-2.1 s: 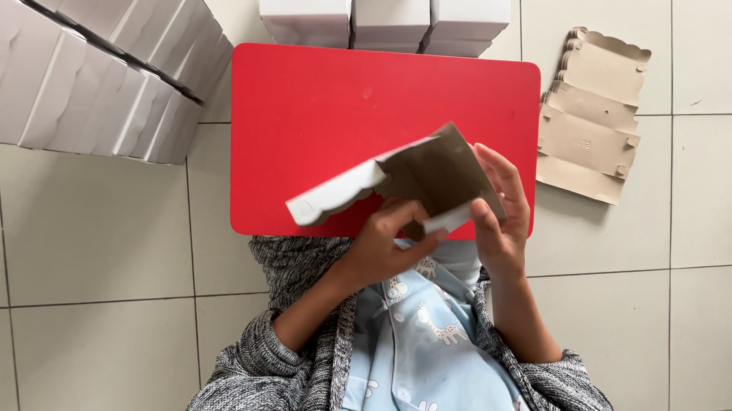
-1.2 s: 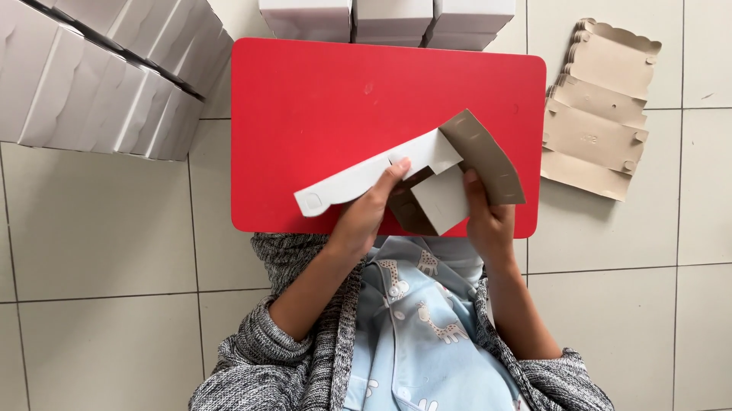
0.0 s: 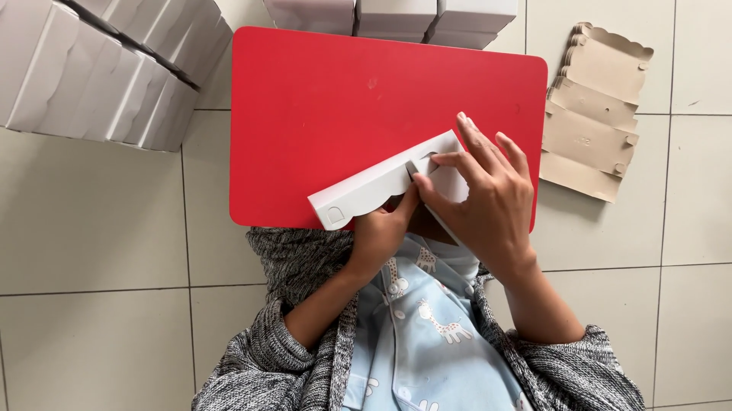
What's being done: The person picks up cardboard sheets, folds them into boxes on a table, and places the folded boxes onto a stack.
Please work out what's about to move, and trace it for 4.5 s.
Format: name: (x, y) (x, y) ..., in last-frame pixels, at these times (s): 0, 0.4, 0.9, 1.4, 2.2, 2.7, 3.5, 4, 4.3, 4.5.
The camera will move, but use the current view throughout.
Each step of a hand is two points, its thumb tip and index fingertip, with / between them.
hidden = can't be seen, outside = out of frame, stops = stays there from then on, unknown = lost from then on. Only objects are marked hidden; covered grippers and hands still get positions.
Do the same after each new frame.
white cardboard box with scalloped lid: (400, 183) (399, 186) (399, 183) (400, 175) (399, 179) (385, 186) (392, 180) (391, 179) (388, 180) (386, 176)
left hand: (419, 183)/(408, 166) (423, 181)/(413, 160) (427, 197)/(424, 182) (412, 207)/(413, 177) (430, 211)/(442, 197) (404, 203)/(405, 179) (421, 206)/(423, 188) (418, 205)/(417, 183) (415, 208)/(414, 187) (418, 209)/(418, 189)
right hand: (419, 171)/(439, 163) (435, 170)/(437, 174) (423, 170)/(427, 165) (413, 187)/(406, 163) (419, 187)/(436, 146) (411, 216)/(431, 178) (441, 210)/(450, 209) (435, 211)/(444, 214) (427, 211)/(437, 217) (428, 207)/(436, 212)

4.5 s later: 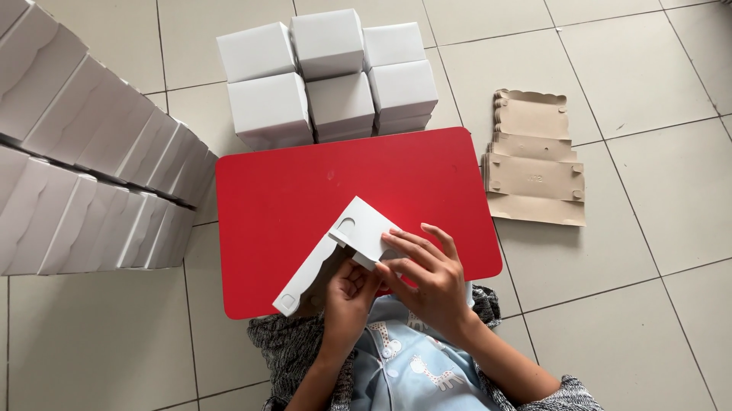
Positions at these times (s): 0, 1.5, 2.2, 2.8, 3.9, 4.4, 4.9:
white cardboard box with scalloped lid: (343, 249) (329, 244) (369, 261) (375, 270) (367, 222) (359, 187) (342, 88)
left hand: (380, 272)/(379, 255) (366, 263)/(368, 247) (218, 294)/(225, 238) (357, 253)/(337, 208) (392, 264)/(388, 210) (343, 230)/(338, 205) (335, 129)/(331, 100)
right hand: (377, 268)/(386, 271) (359, 297)/(367, 267) (440, 220)/(434, 212) (379, 270)/(403, 207) (391, 233)/(405, 198) (402, 192)/(400, 192) (384, 90)/(381, 88)

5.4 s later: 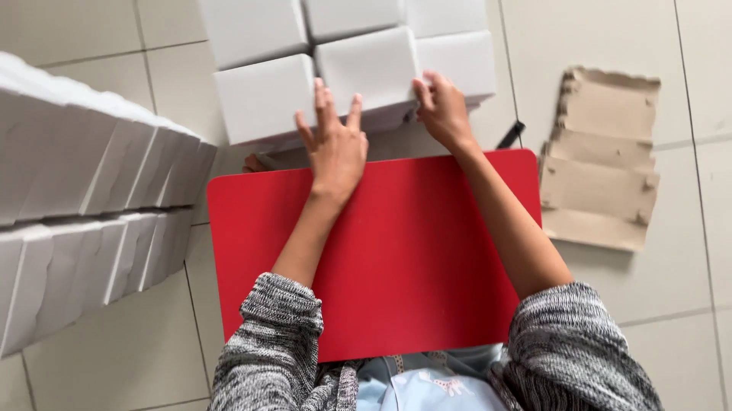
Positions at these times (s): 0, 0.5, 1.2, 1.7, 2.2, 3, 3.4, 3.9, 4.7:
white cardboard box with scalloped lid: (366, 74) (364, 92) stops
white cardboard box with brown inside: (602, 158) (602, 158) (602, 158) (598, 170) (606, 165) outside (397, 263) (379, 248) (377, 285)
left hand: (360, 136)/(358, 97) (472, 150)/(498, 126) (548, 221)/(556, 209) (547, 223)/(540, 218) (549, 258)/(545, 262) (649, 146)/(656, 135) (350, 245)/(316, 190) (402, 363)/(398, 308) (313, 344)/(307, 331)
right hand: (417, 81)/(416, 80) (629, 165)/(625, 155) (575, 248)/(582, 226) (571, 252)/(587, 225) (591, 234)/(586, 228) outside/(719, 277) (432, 366)/(434, 363) (392, 309)/(399, 274) (450, 305)/(464, 281)

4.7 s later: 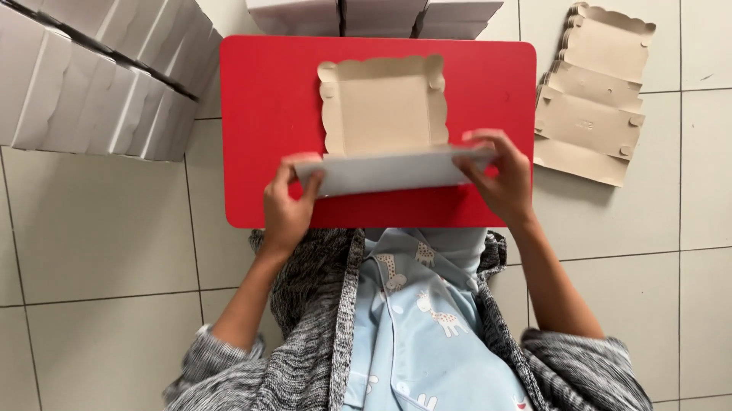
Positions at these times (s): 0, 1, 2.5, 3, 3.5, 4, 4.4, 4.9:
white cardboard box with brown inside: (387, 135) (387, 143) (397, 122) (384, 134) (369, 129) (369, 130) (366, 131) (358, 131)
left hand: (324, 172)/(318, 164) (366, 147)/(350, 109) (419, 133)/(408, 121) (432, 163)/(418, 158) (423, 173)/(433, 163) (413, 173)/(421, 163) (412, 176)/(423, 165) (405, 183)/(410, 175)
right hand: (453, 159)/(468, 132) (371, 100)/(394, 81) (490, 118)/(503, 115) (451, 152)/(457, 159) (433, 164)/(436, 175) (422, 166)/(425, 176) (425, 170)/(428, 180) (423, 176)/(424, 186)

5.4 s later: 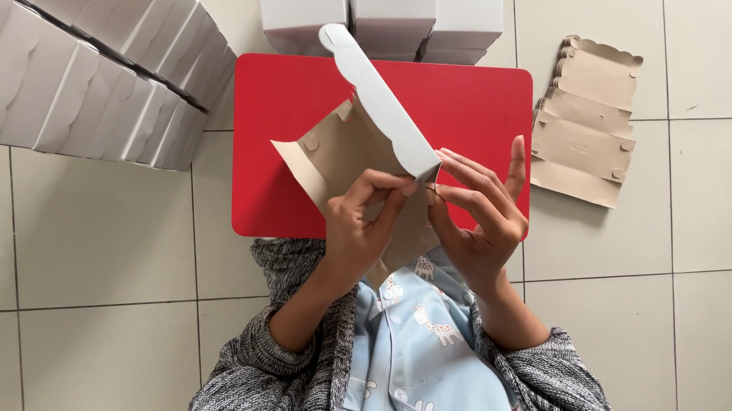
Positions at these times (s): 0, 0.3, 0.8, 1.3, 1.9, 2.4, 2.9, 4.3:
white cardboard box with brown inside: (366, 151) (363, 152) (360, 143) (429, 142) (357, 143) (370, 145) (361, 146) (337, 135)
left hand: (407, 189)/(412, 183) (411, 191)/(410, 182) (434, 203)/(436, 189) (376, 199)/(386, 218) (399, 200)/(416, 172) (399, 210)/(404, 166) (404, 221)/(413, 171) (398, 192)/(379, 161)
right hand: (426, 187)/(430, 195) (422, 186)/(427, 192) (417, 186)/(434, 192) (555, 128)/(576, 60) (419, 185)/(420, 186) (423, 184)/(417, 186) (431, 186)/(409, 170) (427, 135)/(443, 106)

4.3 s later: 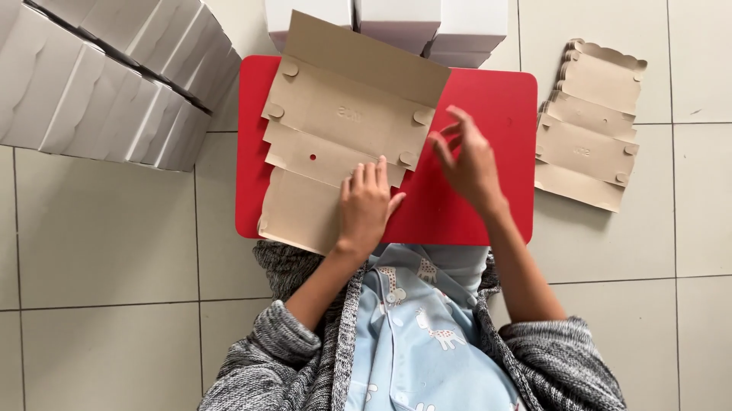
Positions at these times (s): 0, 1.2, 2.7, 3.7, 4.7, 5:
white cardboard box with brown inside: (341, 137) (352, 123) (341, 148) (350, 151) (322, 171) (326, 172)
left hand: (401, 195)/(383, 164) (384, 177)/(390, 159) (384, 192)/(383, 190) (383, 202)/(381, 194) (377, 212)/(375, 203) (400, 213)/(385, 195)
right hand: (431, 139)/(448, 109) (440, 108)/(442, 132) (400, 195)/(403, 198) (410, 179)/(418, 183) (396, 208)/(390, 205) (381, 220)/(393, 211)

